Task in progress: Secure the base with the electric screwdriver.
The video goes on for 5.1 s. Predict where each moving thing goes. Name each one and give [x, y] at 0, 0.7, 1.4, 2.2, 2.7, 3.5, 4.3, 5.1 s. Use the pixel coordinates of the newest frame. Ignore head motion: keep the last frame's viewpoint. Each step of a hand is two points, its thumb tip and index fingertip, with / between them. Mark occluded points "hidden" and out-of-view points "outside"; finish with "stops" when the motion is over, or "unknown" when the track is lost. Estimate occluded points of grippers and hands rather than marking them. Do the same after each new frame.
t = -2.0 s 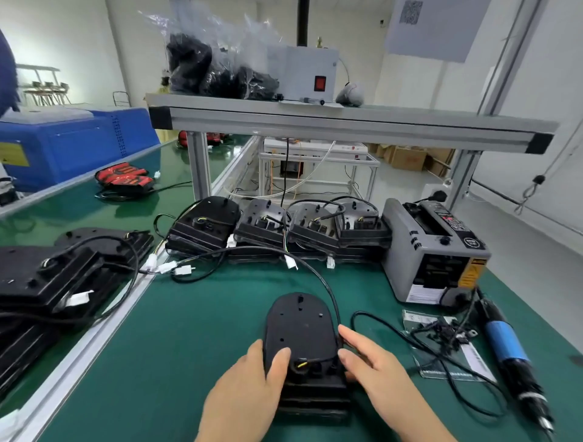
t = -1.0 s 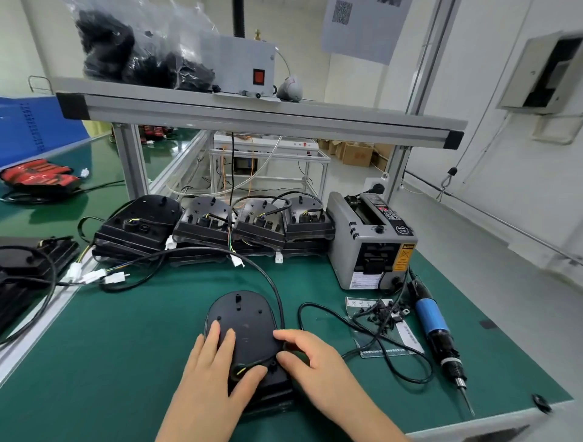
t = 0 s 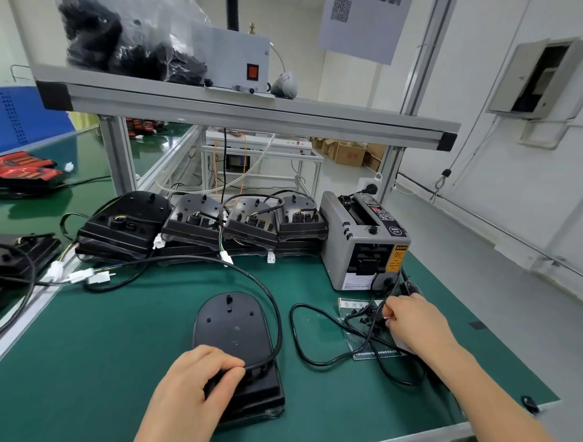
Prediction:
black plastic base with cable: [239, 349] [237, 359] [237, 357] [229, 341] [229, 341] [230, 342] stops
small black cable clamp: hidden hidden [383, 329] [256, 372] [256, 371] [254, 370] [247, 368] [248, 368]
left hand: [243, 377]/[251, 382] [207, 353]/[230, 347] [206, 354]/[229, 347] [254, 380]/[259, 382] [255, 376]/[253, 379] [247, 375]/[251, 365] [241, 380]/[248, 375] [241, 379]/[251, 352]
right hand: [389, 311]/[384, 312] [388, 319]/[378, 320] [382, 330]/[378, 325] [259, 379]/[253, 377] [257, 387]/[255, 385] [256, 377]/[259, 381] [242, 374]/[253, 372] [251, 370]/[259, 367]

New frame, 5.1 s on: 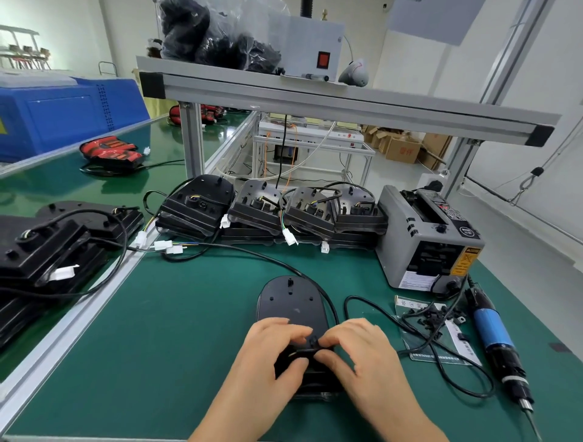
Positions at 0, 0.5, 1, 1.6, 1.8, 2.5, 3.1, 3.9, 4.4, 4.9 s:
small black cable clamp: [312, 347] [313, 353] [315, 357] [317, 354] [316, 355] [314, 351] [312, 352] [305, 354] [307, 360] [307, 360]
left hand: [303, 357]/[317, 332] [313, 336]/[310, 357] [310, 341]/[304, 359] [311, 336]/[307, 360] [311, 336]/[304, 358] [305, 335]/[303, 358] [305, 336]/[304, 359] [292, 357]/[303, 347] [290, 366]/[306, 360] [289, 367]/[304, 360]
right hand: [315, 350]/[320, 349] [317, 357]/[321, 359] [360, 323]/[362, 329] [420, 309]/[425, 314] [422, 302]/[417, 311] [318, 358]/[315, 351] [313, 352]/[311, 349] [310, 349]/[311, 349] [305, 352]/[311, 353] [307, 353]/[311, 352]

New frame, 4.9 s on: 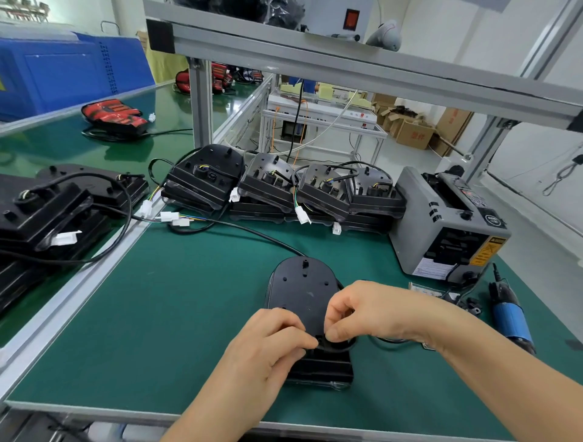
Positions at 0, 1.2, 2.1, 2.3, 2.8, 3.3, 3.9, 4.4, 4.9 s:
blue and black electric screwdriver: [513, 323] [513, 323] [513, 323] [513, 323] [513, 323] [513, 323] [513, 323] [513, 323] [512, 339]
left hand: [302, 350]/[318, 344] [304, 347]/[316, 344] [303, 348]/[315, 344] [303, 347]/[315, 342] [305, 347]/[316, 344] [319, 357]/[323, 350] [307, 351]/[313, 354] [306, 348]/[315, 357] [315, 347]/[316, 355]
right hand: [320, 336]/[325, 336] [318, 335]/[321, 336] [323, 336]/[324, 334] [322, 336]/[323, 335] [313, 340]/[315, 333] [313, 336]/[320, 326] [311, 329]/[317, 328] [353, 287]/[362, 295] [485, 315]/[522, 313]

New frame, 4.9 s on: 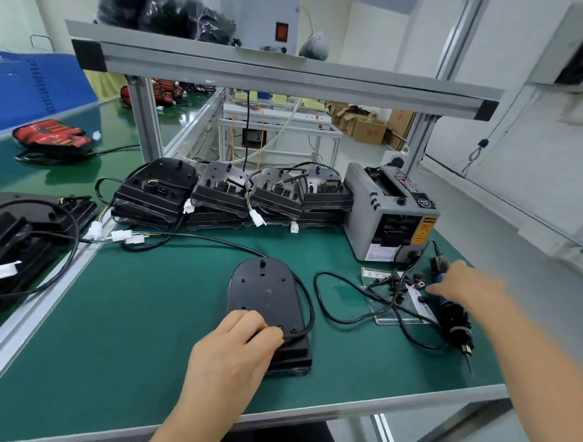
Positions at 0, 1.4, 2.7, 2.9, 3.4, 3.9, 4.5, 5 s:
blue and black electric screwdriver: [449, 303] [342, 206] [303, 213] [301, 213] [303, 210] [413, 241] [457, 304] [444, 305]
right hand: [428, 287]/[457, 280] [342, 183]/[347, 187] [291, 197]/[292, 198] [285, 200]/[287, 199] [284, 197]/[288, 196] [392, 209]/[397, 214] [432, 282]/[466, 284] [421, 277]/[445, 273]

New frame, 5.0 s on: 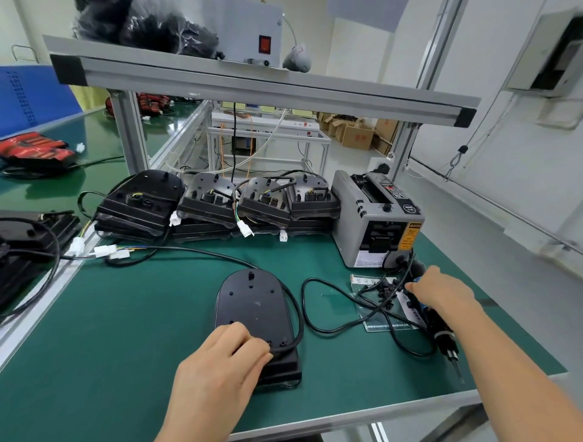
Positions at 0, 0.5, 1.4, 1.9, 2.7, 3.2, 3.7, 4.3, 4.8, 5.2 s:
black plastic base with cable: [258, 324] [256, 325] [257, 324] [256, 325] [256, 325] [255, 325] [253, 332] [252, 333] [255, 335] [257, 336]
small piece of black tape: hidden hidden hidden hidden [390, 233] [324, 258] [231, 313] [231, 319] stops
left hand: [268, 347]/[265, 356] [267, 346]/[264, 357] [265, 346]/[263, 357] [266, 345]/[262, 356] [266, 347]/[263, 357] [268, 354]/[266, 352] [222, 333]/[223, 311] [223, 331]/[222, 307] [220, 340]/[233, 323] [206, 357]/[229, 321]
right hand: [409, 282]/[432, 277] [407, 286]/[433, 278] [386, 240]/[390, 245] [386, 238]/[387, 239] [390, 238]/[396, 241] [327, 257]/[341, 266] [235, 312]/[241, 317] [233, 312]/[238, 315] [233, 311]/[239, 315] [231, 310]/[234, 307]

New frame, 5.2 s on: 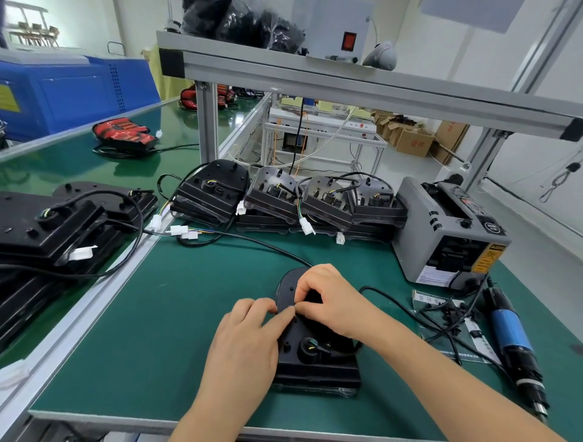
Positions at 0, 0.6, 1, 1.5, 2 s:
left hand: [264, 348]/[289, 316] [245, 373]/[286, 325] [240, 244]/[248, 225] [255, 239]/[249, 242] [279, 335]/[293, 321]
right hand: [291, 305]/[296, 303] [340, 306]/[340, 284] [339, 320]/[350, 294] [342, 329]/[344, 307] [331, 350]/[343, 306]

